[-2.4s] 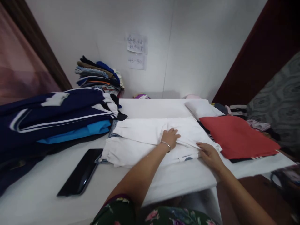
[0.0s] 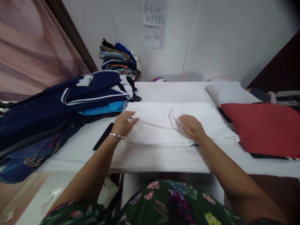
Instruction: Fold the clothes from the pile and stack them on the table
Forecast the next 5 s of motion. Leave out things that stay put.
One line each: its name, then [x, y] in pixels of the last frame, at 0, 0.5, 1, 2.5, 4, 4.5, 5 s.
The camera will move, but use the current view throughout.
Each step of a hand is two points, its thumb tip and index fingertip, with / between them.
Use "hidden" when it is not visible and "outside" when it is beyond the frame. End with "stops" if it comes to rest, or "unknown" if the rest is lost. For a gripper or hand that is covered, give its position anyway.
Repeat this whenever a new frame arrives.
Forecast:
white top with denim hem: [173, 124] [175, 124] [177, 125] stops
left hand: [138, 119]/[136, 113] [130, 137]/[138, 130] [131, 143]/[138, 130] [126, 134]/[134, 122] [126, 111]/[125, 112] [126, 123]/[121, 122] [124, 119]/[118, 119]
right hand: [182, 126]/[178, 122] [168, 145]/[164, 138] [169, 140]/[163, 139] [166, 144]/[160, 136] [164, 145]/[160, 134] [165, 145]/[160, 135] [158, 134]/[152, 129]

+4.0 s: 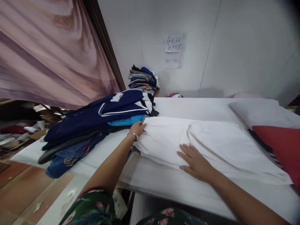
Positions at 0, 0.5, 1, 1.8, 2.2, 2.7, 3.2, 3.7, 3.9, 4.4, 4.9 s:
white top with denim hem: [199, 147] [200, 146] [200, 145] [193, 145] [188, 142] [190, 141] [191, 142] [191, 141] [193, 141] [195, 144] [191, 143]
left hand: [145, 124]/[144, 125] [144, 135]/[140, 134] [143, 132]/[138, 131] [144, 136]/[140, 134] [142, 129]/[141, 129] [142, 127]/[142, 128] [143, 124]/[143, 124] [155, 131]/[154, 125] [154, 132]/[154, 125] [151, 127]/[149, 123] [150, 126]/[143, 121]
right hand: [182, 167]/[177, 153] [182, 166]/[177, 153] [176, 153]/[170, 146] [152, 124]/[154, 130] [156, 118]/[159, 124] [151, 125]/[151, 127] [149, 138]/[147, 135] [161, 125]/[158, 124] [164, 129]/[165, 124] [164, 130]/[164, 126] [187, 126]/[188, 119]

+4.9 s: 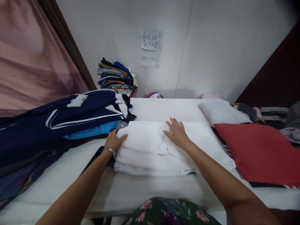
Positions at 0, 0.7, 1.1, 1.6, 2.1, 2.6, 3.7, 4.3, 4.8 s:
white top with denim hem: [169, 148] [171, 147] [172, 146] [182, 141] [192, 147] [193, 150] [190, 143] [189, 146] [189, 146]
left hand: [126, 134]/[117, 129] [125, 132]/[116, 130] [130, 126]/[121, 116] [180, 117]/[174, 97] [207, 130]/[200, 122] [225, 134]/[212, 130] [209, 159]/[204, 144] [193, 134]/[187, 125] [186, 129]/[182, 123]
right hand: [164, 132]/[165, 124] [164, 140]/[164, 133] [164, 141]/[164, 133] [165, 141]/[165, 134] [185, 150]/[183, 142] [219, 136]/[206, 134] [213, 143]/[212, 132] [200, 135]/[201, 125] [207, 134]/[207, 129]

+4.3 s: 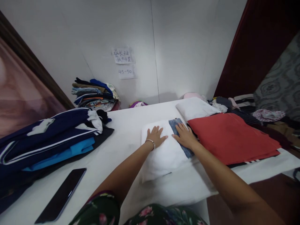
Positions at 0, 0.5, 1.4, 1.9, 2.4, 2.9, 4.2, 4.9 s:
white top with denim hem: [165, 149] [166, 148] [146, 148] [146, 148] [145, 150] [147, 153] [151, 148] [148, 149]
left hand: [167, 136]/[163, 128] [160, 133]/[157, 127] [131, 142]/[126, 140] [154, 158]/[152, 146] [152, 159]/[152, 147] [142, 132]/[140, 128] [148, 142]/[145, 134] [151, 150]/[148, 139]
right hand: [172, 136]/[173, 126] [180, 133]/[182, 127] [164, 138]/[166, 136] [164, 135]/[166, 127] [147, 133]/[150, 128] [147, 133]/[150, 128] [160, 133]/[162, 129] [160, 152]/[161, 140]

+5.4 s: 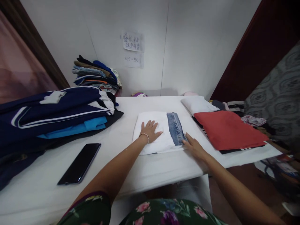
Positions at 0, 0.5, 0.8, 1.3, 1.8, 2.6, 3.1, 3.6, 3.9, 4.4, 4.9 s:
left hand: [162, 131]/[158, 123] [171, 133]/[168, 124] [171, 133]/[166, 124] [144, 125]/[138, 121] [144, 125]/[139, 126] stops
right hand: [183, 140]/[184, 132] [158, 121]/[159, 113] [162, 120]/[164, 116] [162, 120]/[164, 116] [163, 120]/[165, 116] [143, 120]/[145, 117] [156, 121]/[157, 117] [170, 124]/[170, 119] [183, 134]/[184, 129] [186, 140]/[186, 145] [186, 141]/[187, 144]

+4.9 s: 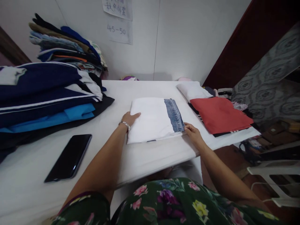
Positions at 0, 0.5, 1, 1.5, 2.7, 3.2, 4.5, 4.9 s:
right hand: [184, 128]/[184, 131] [184, 128]/[185, 132] [178, 117]/[178, 122] [178, 114]/[175, 116] [160, 113]/[161, 107] [160, 106]/[163, 101] [174, 111]/[176, 108] [174, 114]/[180, 110]

